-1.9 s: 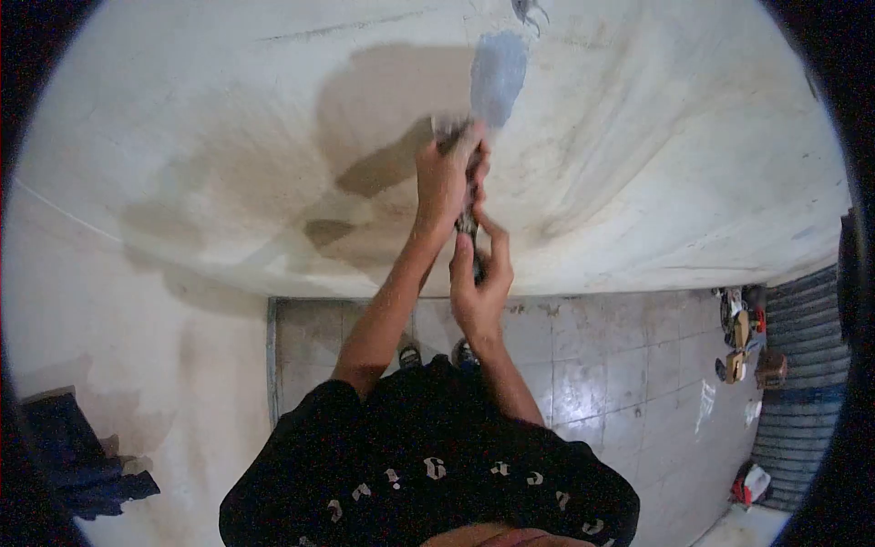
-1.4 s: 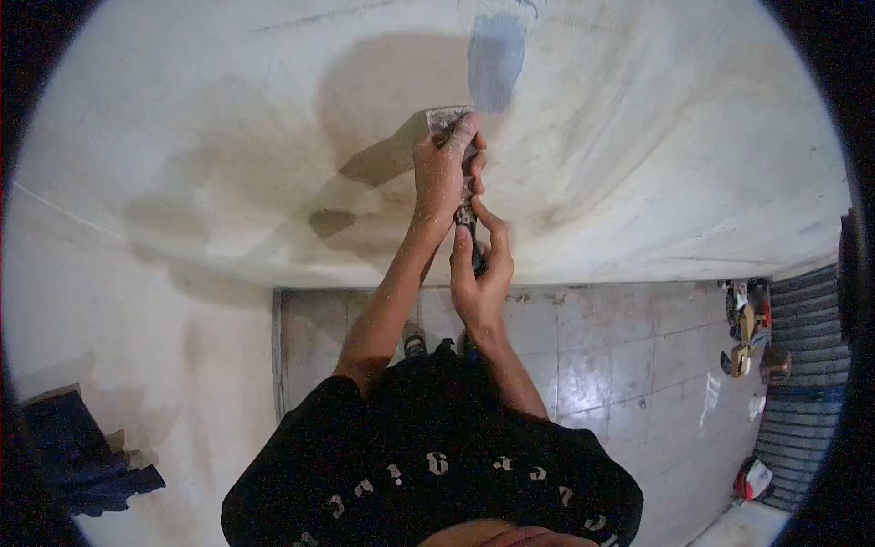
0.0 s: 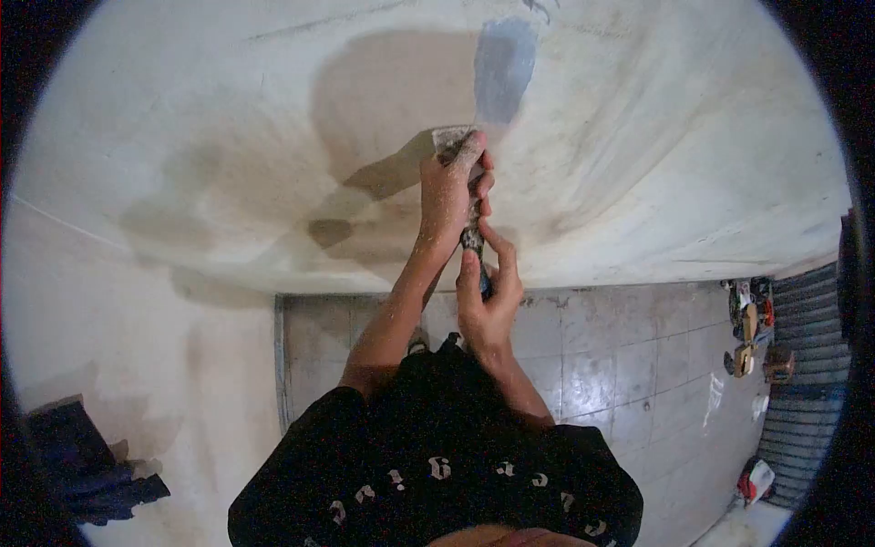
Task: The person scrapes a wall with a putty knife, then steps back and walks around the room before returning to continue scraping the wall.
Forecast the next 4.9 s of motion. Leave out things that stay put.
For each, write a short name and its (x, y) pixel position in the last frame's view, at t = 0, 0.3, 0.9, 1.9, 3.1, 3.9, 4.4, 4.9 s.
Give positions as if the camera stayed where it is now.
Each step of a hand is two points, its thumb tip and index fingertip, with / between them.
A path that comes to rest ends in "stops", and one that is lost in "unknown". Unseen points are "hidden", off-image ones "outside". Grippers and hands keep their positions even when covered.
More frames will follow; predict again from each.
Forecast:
metal putty knife with black handle: (470, 205) (479, 179) (480, 186) (471, 183) (465, 173) (467, 159) (457, 165) (459, 157)
left hand: (482, 136)/(486, 168) (492, 115)/(493, 152) (491, 109)/(494, 144) (481, 103)/(485, 136) (476, 92)/(481, 124) (481, 77)/(482, 111) (472, 89)/(476, 120) (478, 92)/(477, 123)
right hand: (469, 253)/(482, 224) (471, 240)/(484, 213) (478, 231)/(489, 203) (472, 230)/(482, 202) (464, 217)/(478, 186) (463, 209)/(476, 181) (452, 215)/(466, 188) (451, 215)/(464, 190)

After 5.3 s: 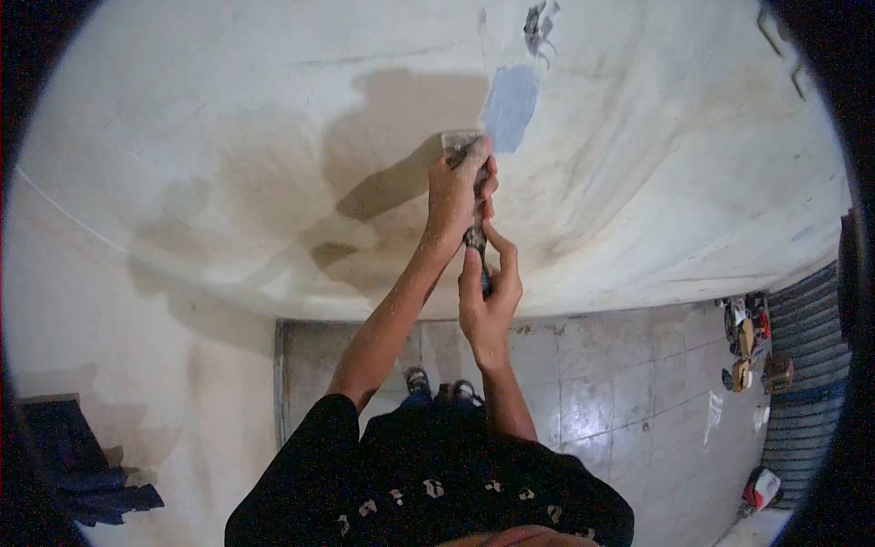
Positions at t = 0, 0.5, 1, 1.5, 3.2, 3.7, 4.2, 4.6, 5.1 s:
metal putty knife with black handle: (476, 208) (486, 183) (488, 178) (488, 177) (494, 170) (477, 285) (470, 324) (455, 315) (487, 231)
left hand: (491, 141)/(492, 172) (503, 109)/(506, 143) (503, 105)/(505, 138) (507, 100)/(507, 132) (509, 110)/(509, 137) (344, 462)/(335, 470) (404, 370)/(404, 376) (437, 292)/(453, 288) (475, 179)/(497, 182)
right hand: (473, 257)/(482, 233) (483, 227)/(495, 202) (484, 227)/(496, 200) (483, 221)/(495, 197) (493, 223)/(505, 194) (534, 460)/(537, 459) (478, 338)/(482, 340) (477, 327)/(461, 335) (496, 269)/(504, 237)

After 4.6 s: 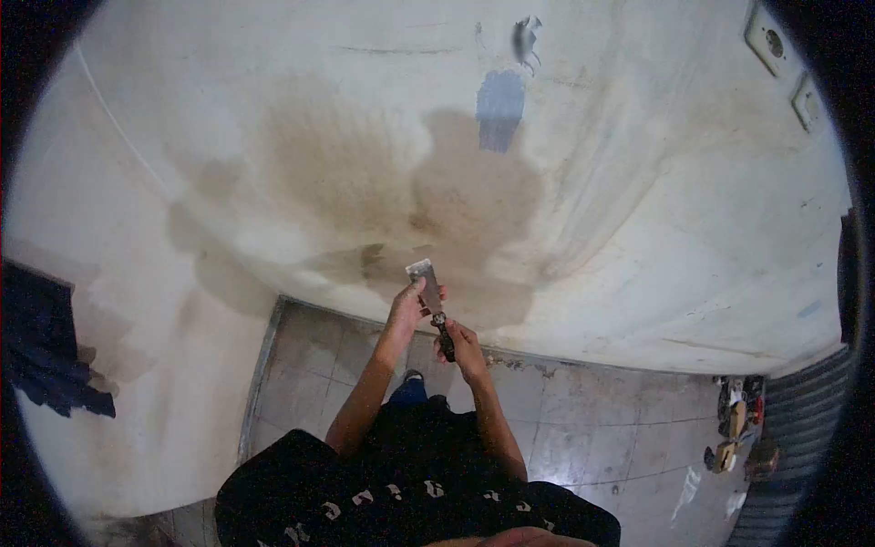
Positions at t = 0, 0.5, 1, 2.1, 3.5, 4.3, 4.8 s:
metal putty knife with black handle: (433, 305) (466, 219) (468, 211) (465, 200) (469, 190) (468, 200) (465, 202)
left hand: (421, 278)/(438, 282) (462, 171)/(484, 181) (475, 155)/(487, 176) (476, 146)/(481, 171) (483, 139)/(487, 164) (481, 144)/(485, 168) (478, 144)/(481, 168)
right hand: (450, 319)/(435, 325) (466, 252)/(482, 229) (466, 245)/(482, 221) (459, 238)/(472, 218) stops

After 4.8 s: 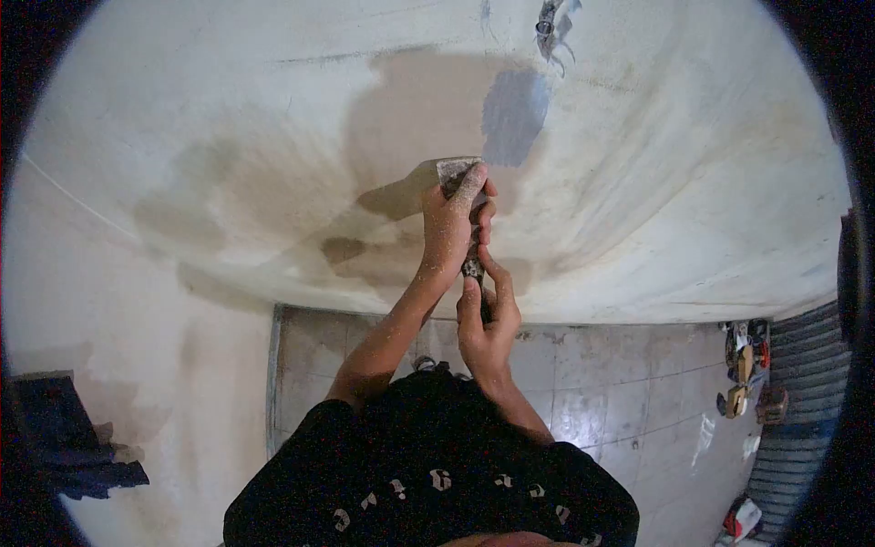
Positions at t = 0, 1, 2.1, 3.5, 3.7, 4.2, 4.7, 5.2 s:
metal putty knife with black handle: (473, 237) (475, 217) (468, 235) (469, 244) (470, 227) (470, 222) (471, 212) (475, 215)
left hand: (482, 162)/(489, 191) (486, 141)/(493, 170) (477, 171)/(483, 200) (482, 170)/(485, 198) (483, 154)/(489, 185) (483, 153)/(488, 182) (488, 138)/(490, 166) (488, 134)/(493, 162)
right hand: (470, 278)/(482, 249) (470, 265)/(483, 235) (463, 280)/(474, 252) (467, 275)/(477, 247) (467, 276)/(478, 246) (467, 274)/(476, 244) (468, 260)/(478, 227) (471, 261)/(478, 227)

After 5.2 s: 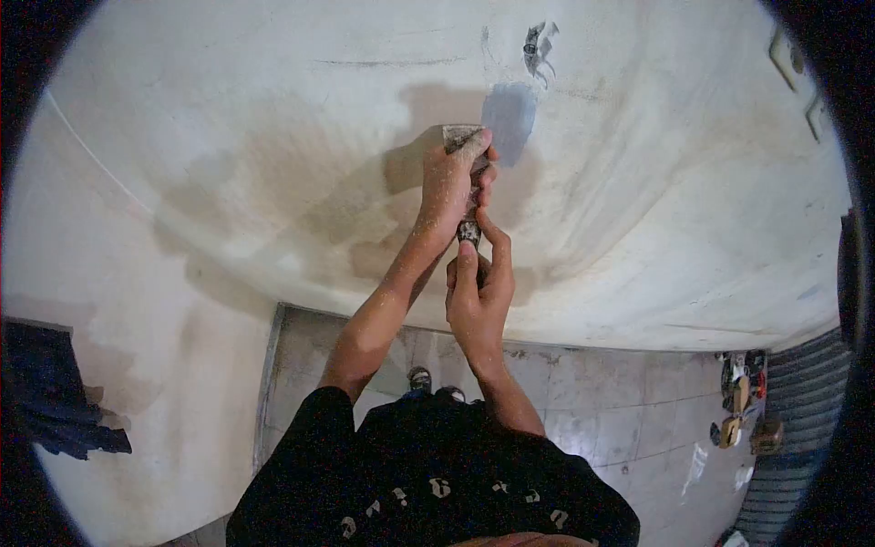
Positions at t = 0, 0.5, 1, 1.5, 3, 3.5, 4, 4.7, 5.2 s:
metal putty knife with black handle: (472, 202) (469, 194) (472, 174) (475, 161) (491, 439) (497, 408) (505, 355) (505, 262) (494, 250)
left hand: (488, 132)/(491, 157) (489, 116)/(492, 143) (493, 98)/(496, 130) (495, 83)/(498, 116) (360, 453)/(368, 455) (361, 512)/(356, 509) (426, 366)/(436, 364) (499, 203)/(514, 200) (508, 185)/(519, 200)
right hand: (466, 244)/(474, 215) (465, 233)/(477, 203) (467, 230)/(480, 197) (472, 216)/(484, 181) (484, 441)/(489, 453) (488, 491)/(493, 487) (505, 370)/(508, 367) (513, 292)/(514, 262) (501, 284)/(503, 256)

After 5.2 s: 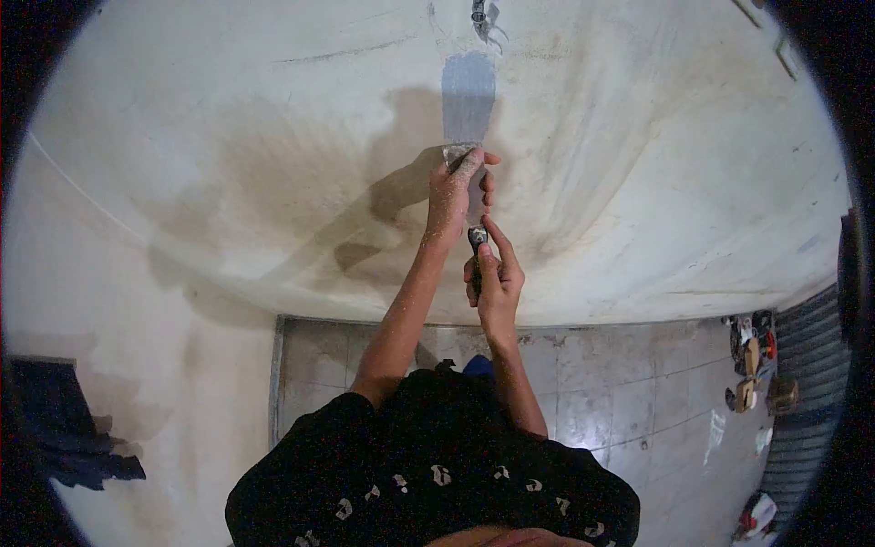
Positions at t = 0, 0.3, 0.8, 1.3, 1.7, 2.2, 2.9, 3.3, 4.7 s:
left hand: (480, 149)/(494, 163) (484, 150)/(497, 167) (466, 154)/(487, 164) (373, 207)/(402, 211) (374, 221)/(404, 232) (426, 196)/(445, 203) (438, 194)/(451, 200) (457, 175)/(457, 190) (498, 141)/(498, 164)

